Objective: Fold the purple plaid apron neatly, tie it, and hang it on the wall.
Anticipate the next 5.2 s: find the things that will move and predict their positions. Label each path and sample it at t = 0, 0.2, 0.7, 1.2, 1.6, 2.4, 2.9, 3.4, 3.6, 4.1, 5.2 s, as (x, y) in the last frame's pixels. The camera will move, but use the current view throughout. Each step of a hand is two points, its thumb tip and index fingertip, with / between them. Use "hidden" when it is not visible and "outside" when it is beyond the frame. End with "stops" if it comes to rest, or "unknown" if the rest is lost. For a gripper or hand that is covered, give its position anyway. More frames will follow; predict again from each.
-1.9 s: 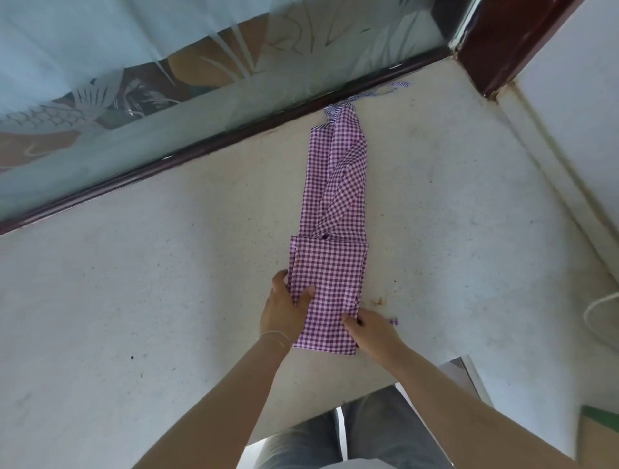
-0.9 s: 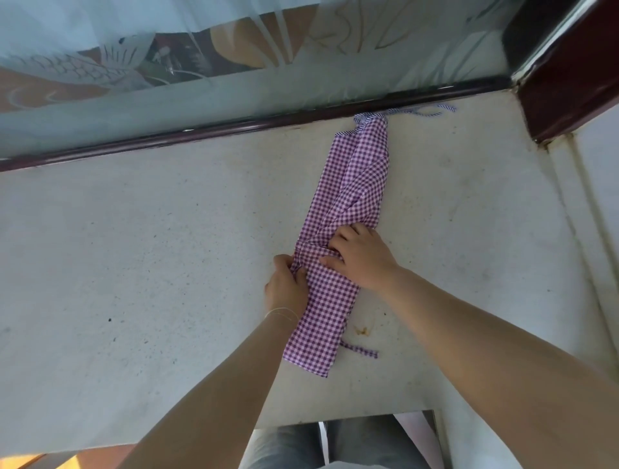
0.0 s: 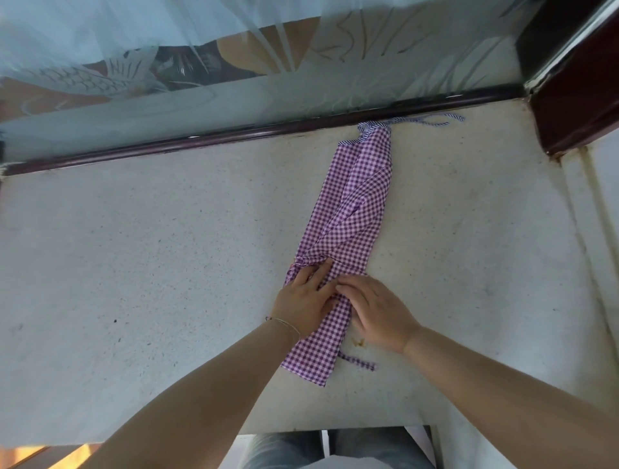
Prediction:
purple plaid apron: (339, 250) (337, 254) (337, 253) (349, 266) (343, 282) (334, 292) (333, 295) (335, 291) (334, 290) (332, 294) (328, 294)
left hand: (334, 299)/(333, 284) (323, 277)/(329, 260) (305, 262)/(318, 257) (292, 289)/(297, 289) (314, 324)/(308, 322) (315, 305)/(308, 284) (309, 297)/(314, 292) (315, 305)/(308, 284) (320, 319)/(319, 311) (311, 301)/(318, 308) (294, 304)/(290, 289)
right hand: (350, 310)/(341, 285) (342, 329)/(339, 284) (333, 315)/(338, 280) (357, 298)/(361, 308) (359, 299)/(364, 289) (353, 306)/(353, 310) (351, 305)/(352, 313) (354, 305)/(359, 315) (353, 304)/(359, 314) (352, 305)/(359, 306) (351, 305)/(354, 312)

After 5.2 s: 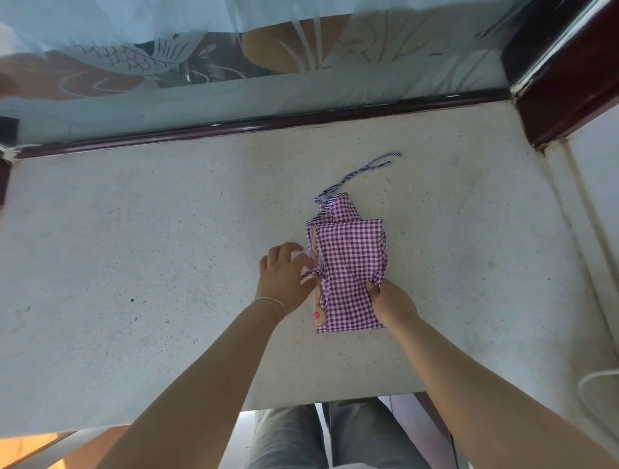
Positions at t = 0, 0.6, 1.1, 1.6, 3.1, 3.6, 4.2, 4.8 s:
purple plaid apron: (348, 268) (351, 267) (350, 269) (345, 272) (334, 264) (343, 269) (342, 260) (343, 266)
left hand: (318, 275)/(313, 262) (329, 267)/(329, 257) (330, 236)/(317, 228) (327, 251)/(316, 230) (343, 304)/(348, 292) (319, 323)/(337, 290) (310, 293)/(317, 280) (301, 265)/(306, 263)
right hand: (369, 278)/(370, 288) (369, 277)/(369, 288) (368, 278)/(371, 286) (366, 279)/(373, 283) (335, 248)/(335, 235) (382, 309)/(354, 284) (367, 300)/(352, 281) (373, 306)/(358, 291)

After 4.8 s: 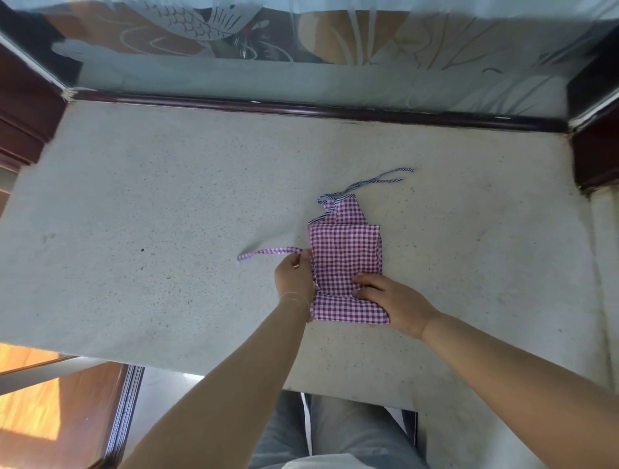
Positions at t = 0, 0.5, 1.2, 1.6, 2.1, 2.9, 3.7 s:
purple plaid apron: (345, 265) (346, 254) (340, 258) (336, 265) (322, 272) (255, 207) (184, 152)
left hand: (304, 254)/(309, 254) (319, 262)/(321, 255) (328, 266)/(304, 253) (317, 262)/(299, 262) (289, 253)/(269, 255) (239, 216)/(259, 204) (185, 168)/(184, 126)
right hand: (366, 312)/(355, 293) (355, 285)/(354, 278) (364, 249)/(359, 257) (353, 251)/(375, 235) (328, 260)/(337, 257) (308, 181)/(275, 181) (171, 172)/(167, 100)

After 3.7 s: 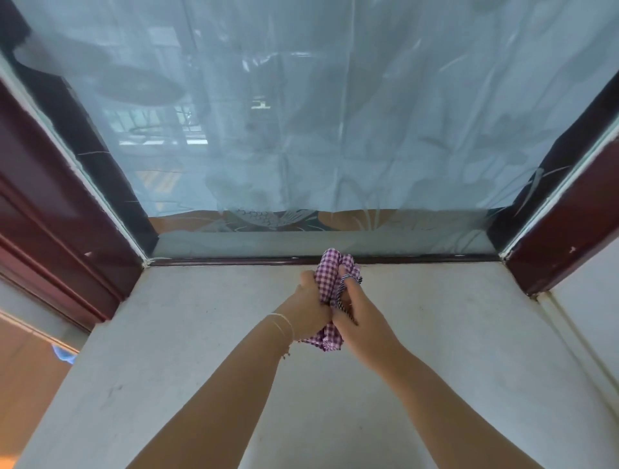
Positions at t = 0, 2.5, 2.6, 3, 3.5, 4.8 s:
purple plaid apron: (332, 293) (351, 340) (348, 337) (352, 339) (298, 278) (333, 314)
left hand: (329, 302)/(320, 280) (324, 344)/(360, 295) (321, 340)/(356, 298) (327, 336)/(356, 310) (294, 285)/(289, 270) (326, 314)/(324, 298)

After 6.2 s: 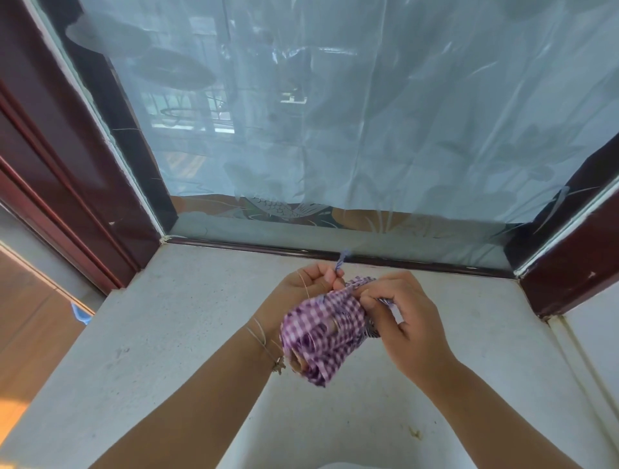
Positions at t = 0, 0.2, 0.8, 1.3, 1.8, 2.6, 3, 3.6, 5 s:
purple plaid apron: (329, 330) (325, 331) (325, 373) (325, 378) (327, 371) (368, 365) (347, 349) (334, 320) (339, 333)
right hand: (366, 292)/(360, 291) (359, 298)/(356, 296) (340, 320)/(337, 321) (335, 314)/(330, 319) (335, 304)/(331, 293) (342, 290)/(343, 294) (357, 302)/(349, 296) (361, 278)/(350, 294) (348, 265)/(354, 275)

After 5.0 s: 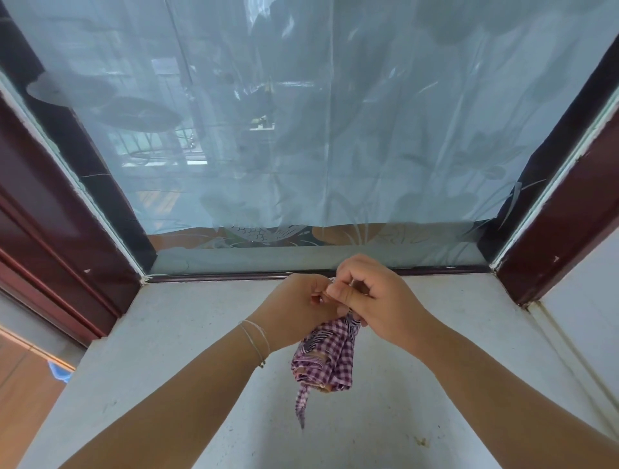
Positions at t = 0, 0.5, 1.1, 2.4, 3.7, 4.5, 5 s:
purple plaid apron: (327, 350) (314, 337) (337, 328) (341, 284) (344, 295) (492, 266) outside
left hand: (345, 305)/(335, 311) (330, 287)/(329, 292) (330, 286)/(332, 280) (341, 278)/(321, 257) (337, 276)/(335, 281) (476, 297)/(473, 249) outside
right hand: (326, 283)/(333, 292) (324, 300)/(322, 285) (332, 288)/(340, 288) (342, 268)/(342, 266) (355, 265)/(359, 271) (514, 280)/(520, 280) outside

